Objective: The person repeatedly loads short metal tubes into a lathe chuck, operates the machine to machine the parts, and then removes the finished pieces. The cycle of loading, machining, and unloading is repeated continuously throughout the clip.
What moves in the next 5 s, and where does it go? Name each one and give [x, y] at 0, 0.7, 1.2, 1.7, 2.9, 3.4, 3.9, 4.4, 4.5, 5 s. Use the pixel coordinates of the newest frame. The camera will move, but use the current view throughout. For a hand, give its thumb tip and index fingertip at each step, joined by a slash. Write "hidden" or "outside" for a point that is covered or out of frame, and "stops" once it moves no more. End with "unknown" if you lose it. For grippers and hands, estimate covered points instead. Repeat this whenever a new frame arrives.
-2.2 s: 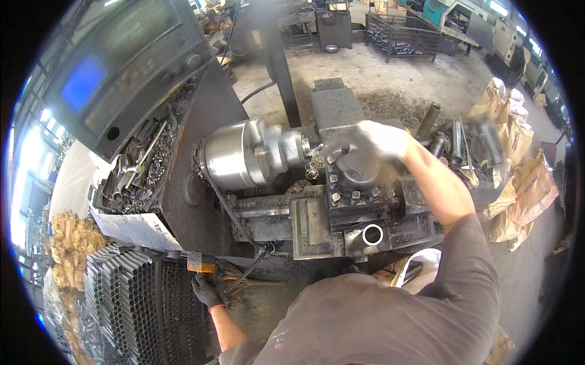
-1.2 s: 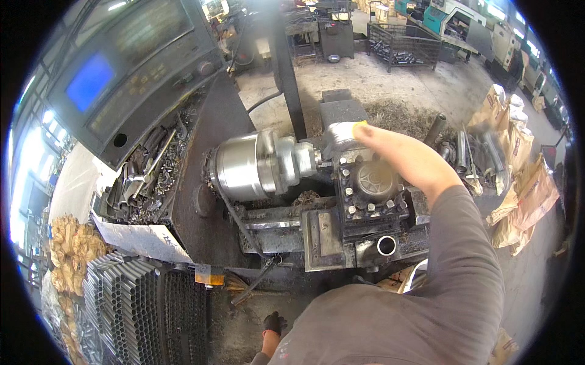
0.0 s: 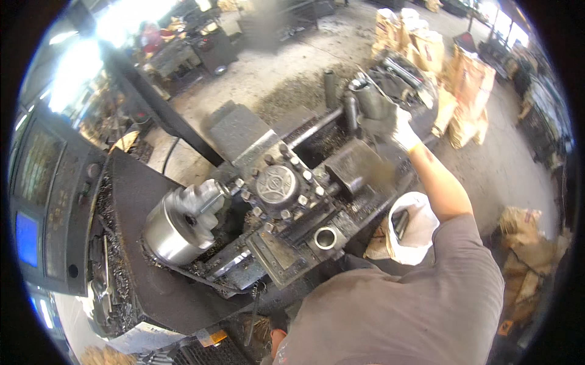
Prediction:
short steel tube: [326, 240] [323, 243] [232, 163] [249, 174] [216, 198] hidden hidden hidden hidden hidden
left hand: [286, 310]/[284, 308] [291, 310]/[290, 307] [295, 321]/[297, 320] [223, 348]/[225, 341] [109, 220]/[83, 210] [239, 278]/[229, 275] [417, 355]/[423, 351] [417, 324]/[418, 318] [429, 322]/[431, 316] [502, 302]/[503, 291]
right hand: [364, 125]/[365, 111] [331, 247]/[316, 225] [266, 144]/[256, 138] [273, 164]/[273, 162] [325, 251]/[309, 246] [320, 278]/[307, 278] [310, 337]/[306, 335] [285, 325]/[285, 323] [282, 338]/[282, 336] outside

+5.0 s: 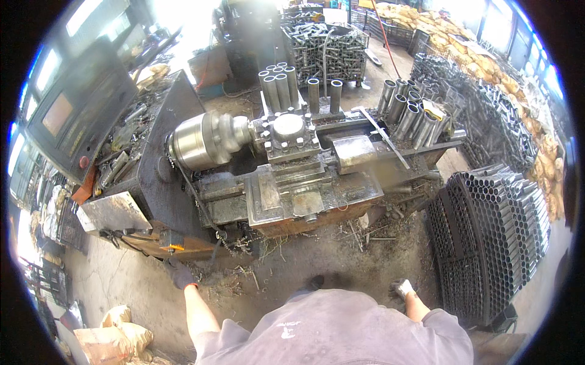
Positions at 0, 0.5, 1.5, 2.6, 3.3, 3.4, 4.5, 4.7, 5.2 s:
short steel tube: hidden hidden hidden [274, 234] [256, 185] [257, 185] stops
short steel tube: hidden hidden hidden [350, 228] [303, 181] stops
left hand: [171, 258]/[167, 260] [207, 224]/[200, 221] [397, 239]/[389, 237] [301, 233]/[292, 227] [259, 204]/[252, 192] [256, 205]/[248, 193] [260, 127]/[255, 114] stops
right hand: [391, 286]/[389, 288] [401, 285]/[403, 284] [522, 235]/[525, 236] [367, 231]/[358, 216] [320, 104]/[318, 98] [316, 109]/[315, 103] [275, 136]/[271, 137] [278, 135]/[272, 137] [272, 141]/[265, 145]

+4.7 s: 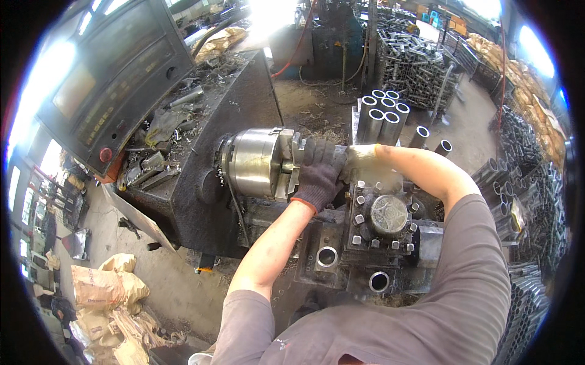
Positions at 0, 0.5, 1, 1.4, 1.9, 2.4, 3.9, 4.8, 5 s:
short steel tube: [341, 155] [341, 157] [342, 156] hidden hidden hidden [455, 150] [342, 344] [309, 351]
short steel tube: [326, 257] [326, 257] [326, 257] [326, 257] [339, 202] [356, 172] hidden hidden hidden
left hand: [345, 172]/[344, 153] [345, 170]/[345, 152] [340, 176]/[342, 156] [332, 211]/[322, 184] [348, 218]/[339, 205] [257, 259]/[260, 258] [138, 158]/[123, 142] [319, 329]/[314, 318] [280, 363]/[274, 361]
right hand: [359, 176]/[351, 176] [350, 182]/[341, 183] [360, 182]/[354, 180] [393, 179]/[390, 166] [357, 170]/[347, 161] [381, 183]/[383, 176] [442, 154]/[446, 148] [329, 347]/[324, 337] [311, 352]/[306, 341]

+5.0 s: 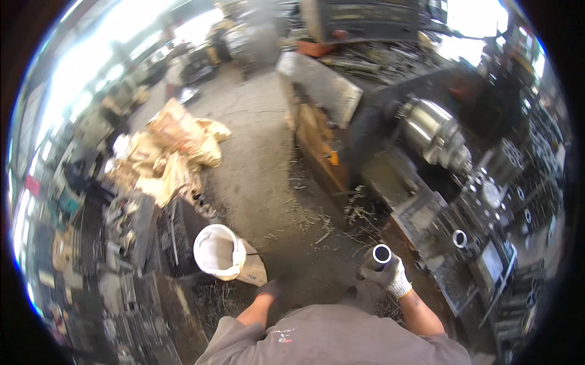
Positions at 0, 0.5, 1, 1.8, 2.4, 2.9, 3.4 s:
short steel tube: hidden hidden [122, 354] [122, 354] [137, 357] [115, 338] [92, 314]
short steel tube: [380, 256] [200, 316] [141, 330] stops
left hand: [284, 287]/[279, 283] [249, 362]/[249, 364] outside outside [151, 364]/outside [136, 351]/[124, 353] [135, 352]/[124, 354]
right hand: [361, 272]/[367, 260] [218, 323]/[213, 309] [157, 333]/[149, 328] [116, 343]/[115, 344] [144, 352]/[141, 352] [139, 346]/[138, 346] [102, 311]/[99, 309]

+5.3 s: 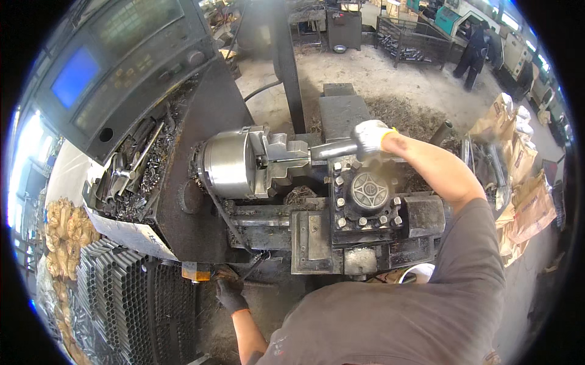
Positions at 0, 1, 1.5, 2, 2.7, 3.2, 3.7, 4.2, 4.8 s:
short steel tube: [334, 150] [311, 157] [311, 157] hidden hidden hidden hidden hidden hidden
left hand: [224, 275]/[225, 274] [193, 282]/[201, 280] [190, 134]/[167, 113] [245, 186]/[231, 171] outside outside outside outside [357, 352]/[362, 346]
right hand: [362, 154]/[362, 147] [324, 154]/[313, 130] [391, 243]/[381, 231] [357, 277]/[346, 270] [280, 303]/[277, 301] [236, 317]/[241, 317] [252, 355]/[253, 353] outside unknown

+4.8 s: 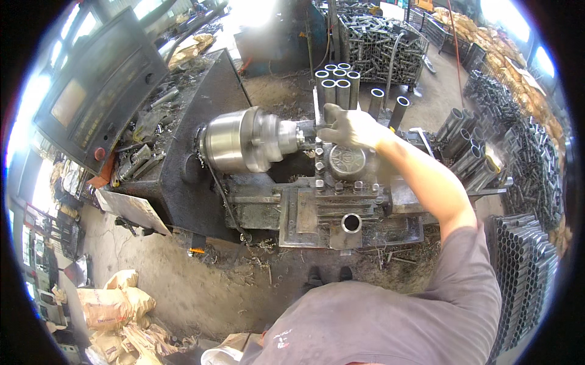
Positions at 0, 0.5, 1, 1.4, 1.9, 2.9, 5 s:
short steel tube: [301, 136] [301, 136] [301, 136] [299, 133] [326, 138] hidden hidden
short steel tube: [350, 225] [350, 225] [350, 225] [350, 225] [350, 225] [332, 165] [312, 145]
left hand: [282, 317]/[278, 316] [273, 304]/[271, 299] [275, 292]/[273, 290] [272, 233]/[263, 222] [303, 138]/[299, 122] [333, 182]/[327, 167] [185, 262]/[192, 263]
right hand: [323, 136]/[332, 107] [321, 104]/[319, 106] [330, 134]/[328, 129] [306, 150]/[311, 144] [349, 145]/[340, 150] [352, 147]/[336, 130] [354, 149]/[349, 143]

